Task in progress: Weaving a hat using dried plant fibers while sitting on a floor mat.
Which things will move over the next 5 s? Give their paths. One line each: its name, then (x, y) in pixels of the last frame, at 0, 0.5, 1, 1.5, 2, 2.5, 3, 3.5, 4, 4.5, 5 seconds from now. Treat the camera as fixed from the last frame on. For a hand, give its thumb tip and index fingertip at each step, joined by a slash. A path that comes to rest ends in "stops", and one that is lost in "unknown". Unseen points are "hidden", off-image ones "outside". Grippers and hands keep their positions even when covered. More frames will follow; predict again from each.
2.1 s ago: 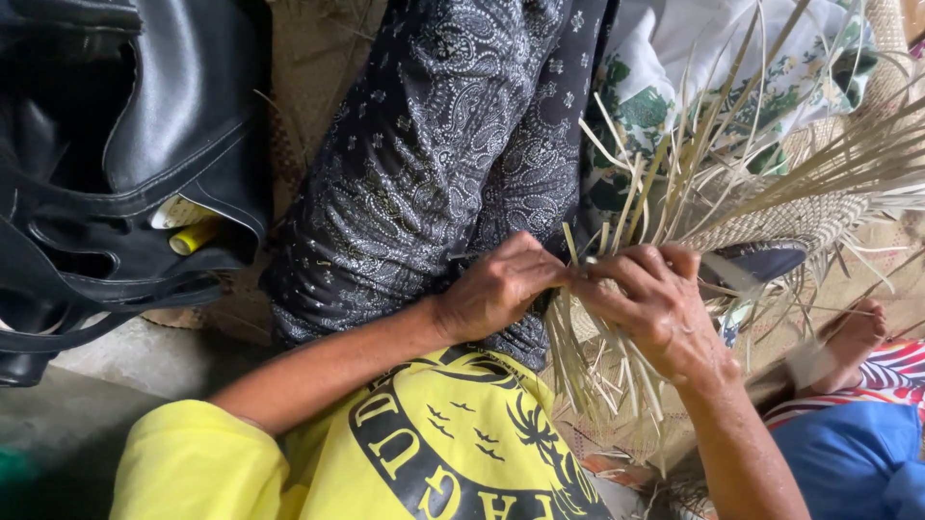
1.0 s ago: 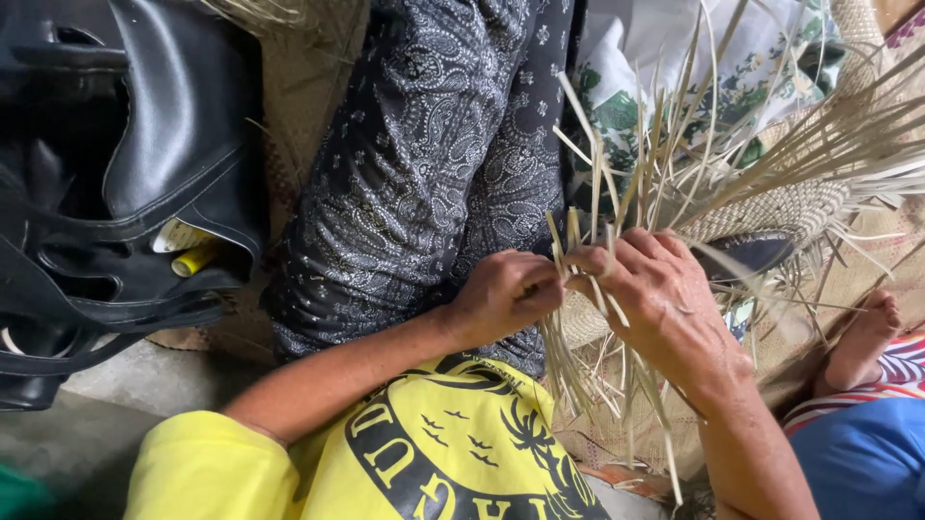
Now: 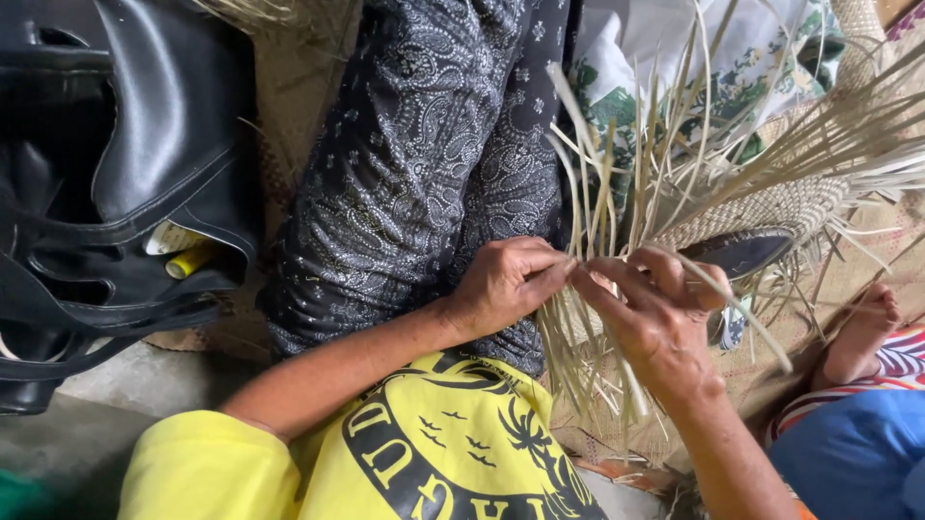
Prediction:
left hand: (566, 267)/(571, 274) (572, 279)/(577, 269) (578, 274)/(575, 268) (585, 268)/(585, 272) (595, 264)/(579, 273) (590, 267)/(576, 276) (583, 269)/(582, 263) (591, 268)/(571, 276) (575, 250)/(544, 274) (586, 255)/(566, 262) (593, 243)/(582, 269)
right hand: (607, 279)/(581, 281) (603, 273)/(580, 255) (608, 258)/(594, 260) (612, 256)/(606, 261) (599, 292)/(612, 278) (600, 283)/(609, 280) (619, 283)/(636, 288) (582, 262)/(593, 260) (679, 269)/(715, 255) (617, 282)/(605, 269) (611, 284)/(601, 287)

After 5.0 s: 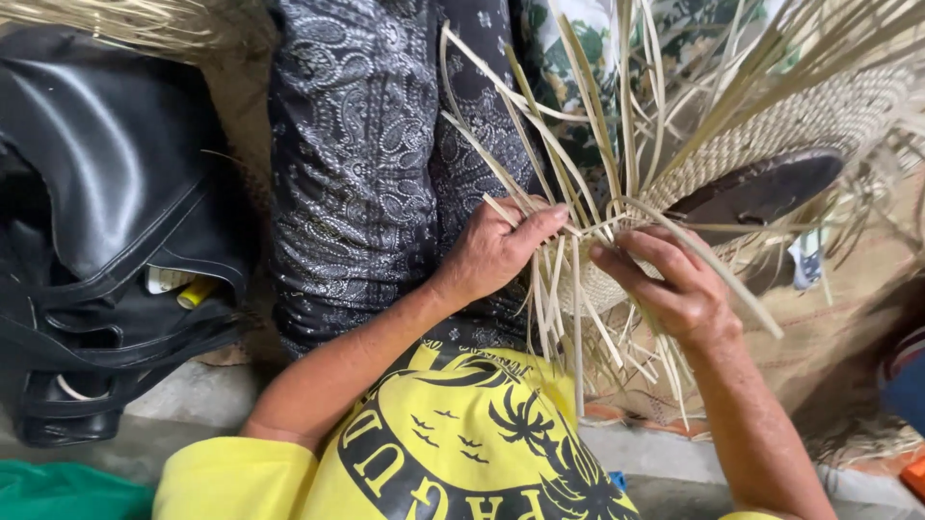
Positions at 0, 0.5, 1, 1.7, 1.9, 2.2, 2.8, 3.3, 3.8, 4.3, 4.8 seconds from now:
partly woven straw hat on a dark round mold: (737, 176) (745, 172) (747, 172) (750, 178) (752, 174) (758, 179) (762, 179) (755, 174) (757, 176) (756, 182) (770, 171)
left hand: (562, 217)/(560, 245) (557, 202)/(558, 241) (580, 248)/(572, 241) (576, 238)/(574, 233) (585, 233)/(592, 226) (590, 245)/(573, 239) (585, 232)/(587, 231) (592, 228)/(591, 228) (613, 239)/(592, 237) (616, 244)/(597, 231) (619, 231)/(611, 223)
right hand: (609, 252)/(598, 257) (614, 249)/(597, 252) (647, 257)/(649, 247) (605, 232)/(582, 213) (607, 256)/(602, 252) (599, 227)/(592, 226) (626, 227)/(616, 230) (624, 234)/(606, 225) (632, 223)/(613, 212) (634, 213)/(622, 216) (637, 219)/(632, 220)

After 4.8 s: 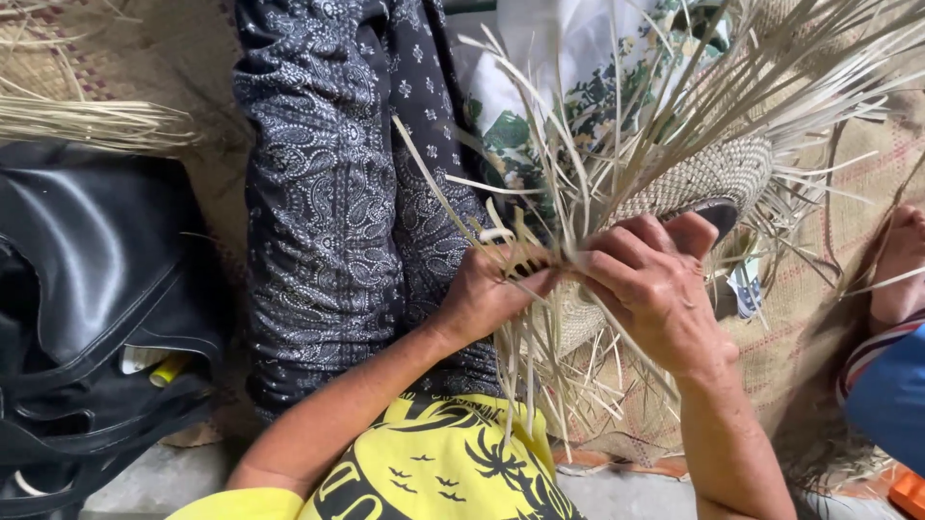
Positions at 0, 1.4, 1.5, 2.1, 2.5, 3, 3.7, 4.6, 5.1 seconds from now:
partly woven straw hat on a dark round mold: (671, 221) (669, 228) (666, 230) (662, 229) (678, 232) (683, 234) (662, 230) (636, 243) (633, 227)
left hand: (563, 279)/(557, 273) (559, 282)/(557, 270) (559, 286)/(559, 269) (561, 252)/(548, 259) (553, 269)/(547, 251) (568, 278)/(567, 256) (500, 287)/(501, 283) (457, 298)/(472, 290) (463, 278)/(474, 268)
right hand: (573, 267)/(568, 268) (587, 262)/(582, 254) (569, 268)/(567, 253) (585, 318)/(576, 315) (573, 271)/(565, 252) (480, 347)/(465, 351) (601, 357)/(593, 356) (502, 313)/(489, 309) (500, 307)/(501, 301)

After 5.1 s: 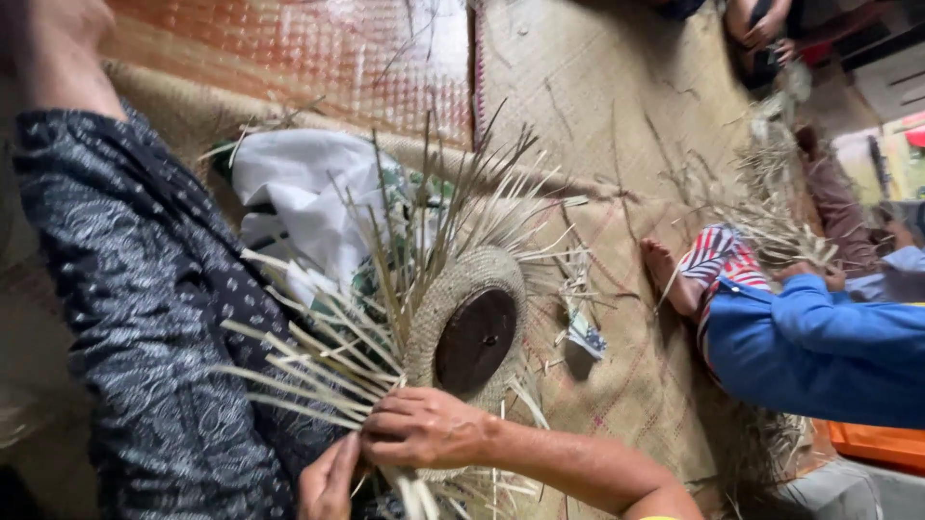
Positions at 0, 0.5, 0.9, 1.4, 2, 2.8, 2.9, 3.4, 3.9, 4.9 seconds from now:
partly woven straw hat on a dark round mold: (460, 339) (438, 345) (428, 343) (421, 340) (422, 338) (423, 335) (426, 332) (438, 328) stops
left hand: (356, 448)/(368, 435) (395, 449)/(390, 438) (374, 432)/(377, 430) (382, 425)/(380, 430) (389, 420)/(387, 419) (385, 410)/(381, 415) (383, 411)/(382, 411) (396, 407)/(390, 407) (394, 402)/(392, 401) (409, 395)/(407, 398)
right hand: (383, 453)/(377, 446) (364, 421)/(368, 425) (385, 427)/(382, 427) (374, 408)/(365, 411) (361, 417)/(362, 414) (381, 399)/(377, 398) (394, 405)/(394, 403) (394, 394)/(384, 395) (399, 397)/(393, 390) (412, 384)/(399, 382)

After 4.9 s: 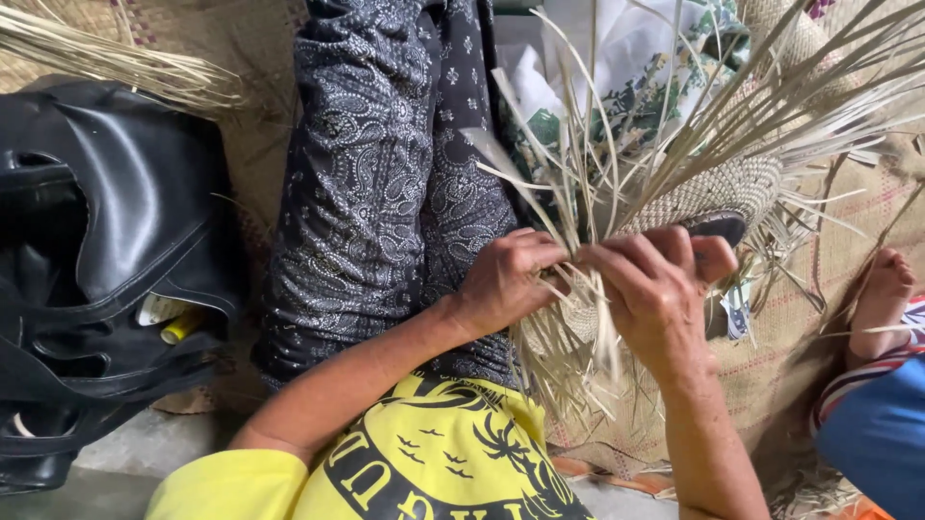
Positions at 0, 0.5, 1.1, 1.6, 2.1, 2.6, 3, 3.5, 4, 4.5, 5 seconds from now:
partly woven straw hat on a dark round mold: (672, 231) (678, 237) (679, 235) (682, 234) (684, 235) (687, 236) (689, 237) (695, 234) (682, 241) stops
left hand: (572, 274)/(565, 273) (573, 271)/(572, 266) (578, 282)/(571, 274) (579, 283)/(566, 268) (582, 278)/(575, 270) (588, 270)/(583, 272) (583, 269)/(580, 257) (595, 261)/(589, 253) (575, 258)/(585, 241) (597, 265)/(587, 244) (572, 207)/(548, 240)
right hand: (591, 270)/(583, 259) (592, 274)/(583, 259) (597, 262)/(587, 256) (594, 264)/(589, 259) (613, 254)/(600, 259) (607, 272)/(598, 269) (597, 242)/(595, 250) (598, 246)/(604, 243) (599, 304)/(590, 306) (601, 309)/(581, 309) (544, 353)/(522, 351)

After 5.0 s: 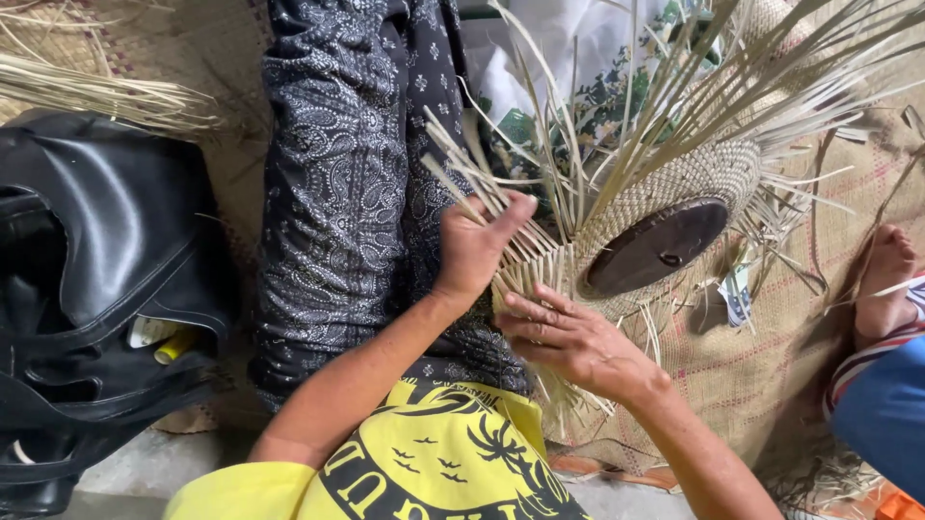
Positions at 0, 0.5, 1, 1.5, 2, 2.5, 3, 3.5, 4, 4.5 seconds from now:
left hand: (539, 198)/(519, 234) (475, 288)/(454, 223) (489, 278)/(491, 271) (437, 261)/(443, 241) (482, 237)/(481, 241) (506, 307)/(515, 257) (579, 254)/(571, 238) (557, 270)/(569, 248) (509, 271)/(506, 255) (490, 273)/(495, 265)
right hand: (529, 347)/(506, 346) (686, 506)/(570, 442) (539, 439)/(496, 400) (609, 453)/(555, 415) (546, 442)/(503, 410) (692, 291)/(696, 272) (581, 251)/(575, 239) (526, 306)/(517, 308) (505, 387)/(487, 367) (578, 279)/(575, 250)

